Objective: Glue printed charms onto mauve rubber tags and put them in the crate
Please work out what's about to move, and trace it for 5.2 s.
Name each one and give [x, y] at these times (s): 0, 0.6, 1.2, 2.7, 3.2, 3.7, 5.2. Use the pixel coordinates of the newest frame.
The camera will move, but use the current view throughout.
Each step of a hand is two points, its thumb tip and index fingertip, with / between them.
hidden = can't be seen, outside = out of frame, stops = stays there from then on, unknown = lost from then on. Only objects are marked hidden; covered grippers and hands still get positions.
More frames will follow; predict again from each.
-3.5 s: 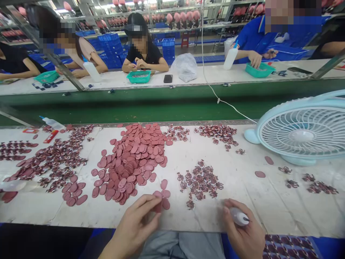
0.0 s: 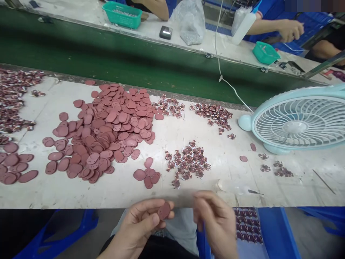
mauve oval rubber tag: [164, 210] [168, 210] [176, 216] [242, 255] [233, 249] [242, 243] hidden
mauve oval rubber tag: [149, 162] [149, 162] [149, 162] hidden hidden hidden [188, 214]
small printed charm: [176, 183] [185, 217] [183, 214] [241, 253] [231, 246] [242, 242] hidden
left hand: [162, 212]/[164, 204] [167, 216]/[167, 205] [177, 222]/[174, 223] unknown
right hand: [200, 198]/[194, 194] [186, 223]/[181, 212] [181, 224]/[180, 218] [243, 255]/[244, 255] [231, 244]/[231, 244] [246, 245]/[246, 243] unknown

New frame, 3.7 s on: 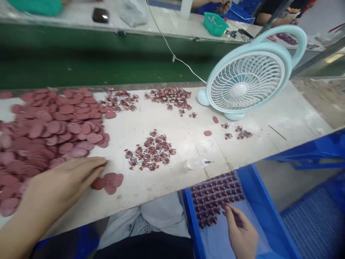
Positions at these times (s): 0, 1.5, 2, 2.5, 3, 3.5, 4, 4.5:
clear plastic glue bottle: [195, 164] hidden [183, 210] [185, 212] [195, 157] stops
mauve oval rubber tag: hidden [138, 206] [138, 204] [139, 205] [126, 206] [115, 208] stops
small printed charm: hidden hidden hidden hidden hidden [143, 183] [146, 183] [140, 175]

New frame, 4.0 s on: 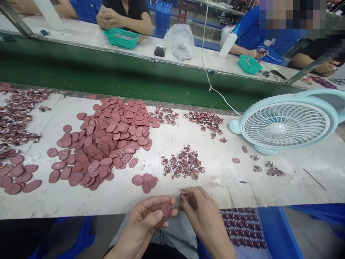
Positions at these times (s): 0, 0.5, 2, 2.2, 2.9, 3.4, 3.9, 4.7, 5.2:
clear plastic glue bottle: [223, 181] [223, 181] [223, 181] [223, 181] [223, 181] [223, 181] [223, 181] [220, 230] hidden
mauve oval rubber tag: [166, 209] [165, 208] [180, 214] [181, 211] hidden hidden hidden hidden hidden
mauve oval rubber tag: [153, 182] [153, 182] [153, 182] [153, 182] [157, 183] [169, 209] [167, 208] [181, 217] [178, 217]
small printed charm: [183, 193] [181, 184] [185, 212] [185, 209] [250, 247] [203, 207] [186, 196] stops
left hand: [166, 207]/[169, 199] [165, 207]/[168, 199] [179, 217]/[177, 218] [179, 217]/[178, 215] [160, 189]/[159, 183] [172, 205]/[172, 198] [167, 208]/[167, 201] [182, 223]/[181, 210] [179, 223]/[180, 210]
right hand: [184, 196]/[184, 199] [181, 190]/[182, 185] [183, 224]/[182, 216] [184, 218]/[184, 209] [252, 245]/[251, 242] [208, 212]/[206, 204] [250, 189]/[221, 179] [210, 226]/[213, 212] unknown

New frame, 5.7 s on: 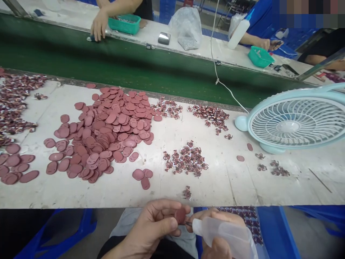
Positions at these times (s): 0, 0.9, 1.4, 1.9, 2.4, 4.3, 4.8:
mauve oval rubber tag: [180, 216] [169, 206] [178, 211] [181, 213] [183, 216] outside [243, 253]
small printed charm: [187, 192] [188, 191] [189, 214] [185, 212] [187, 215] [242, 252] [239, 249]
left hand: [181, 221]/[181, 207] [169, 207]/[169, 199] [179, 218]/[175, 207] [180, 220]/[177, 222] [182, 224]/[180, 226] unknown

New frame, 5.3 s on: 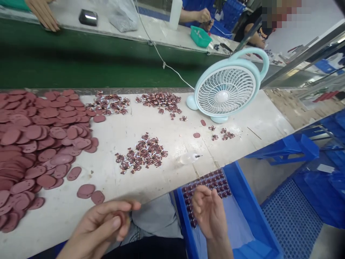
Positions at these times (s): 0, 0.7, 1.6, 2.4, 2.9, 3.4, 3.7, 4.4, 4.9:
clear plastic glue bottle: [187, 158] [165, 189] hidden [177, 211] [179, 211] [179, 214] [183, 203] [185, 202] [185, 157]
mauve oval rubber tag: [123, 213] [133, 218] [131, 218] [122, 216] [124, 215] [128, 214] [129, 213] [127, 214] [109, 213]
left hand: [125, 213]/[128, 206] [145, 210]/[147, 205] [134, 221]/[141, 204] [128, 218]/[136, 202] [128, 217]/[137, 202] [130, 215]/[137, 202] [128, 218]/[137, 202] [128, 217]/[134, 202] [107, 215]/[115, 200]
right hand: [212, 187]/[196, 186] [174, 182]/[156, 186] unknown

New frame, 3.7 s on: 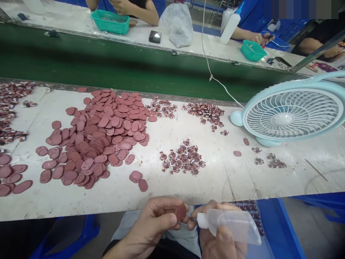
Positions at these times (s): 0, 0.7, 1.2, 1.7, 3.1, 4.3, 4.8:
clear plastic glue bottle: [229, 224] [230, 224] [225, 174] stops
mauve oval rubber tag: [181, 212] [180, 213] [163, 205] [163, 209] [179, 212] [239, 255] [244, 250]
small printed charm: hidden hidden hidden [196, 180] [184, 210] [237, 252] [243, 247]
left hand: [179, 216]/[182, 203] [180, 216]/[180, 203] [161, 206]/[162, 194] [162, 209]/[163, 199] [179, 218]/[176, 219] unknown
right hand: [219, 226]/[220, 207] [224, 221]/[223, 204] [235, 184]/[219, 179] [193, 182]/[195, 183] [181, 219]/[181, 213] [241, 252]/[241, 254] [243, 245]/[245, 247]

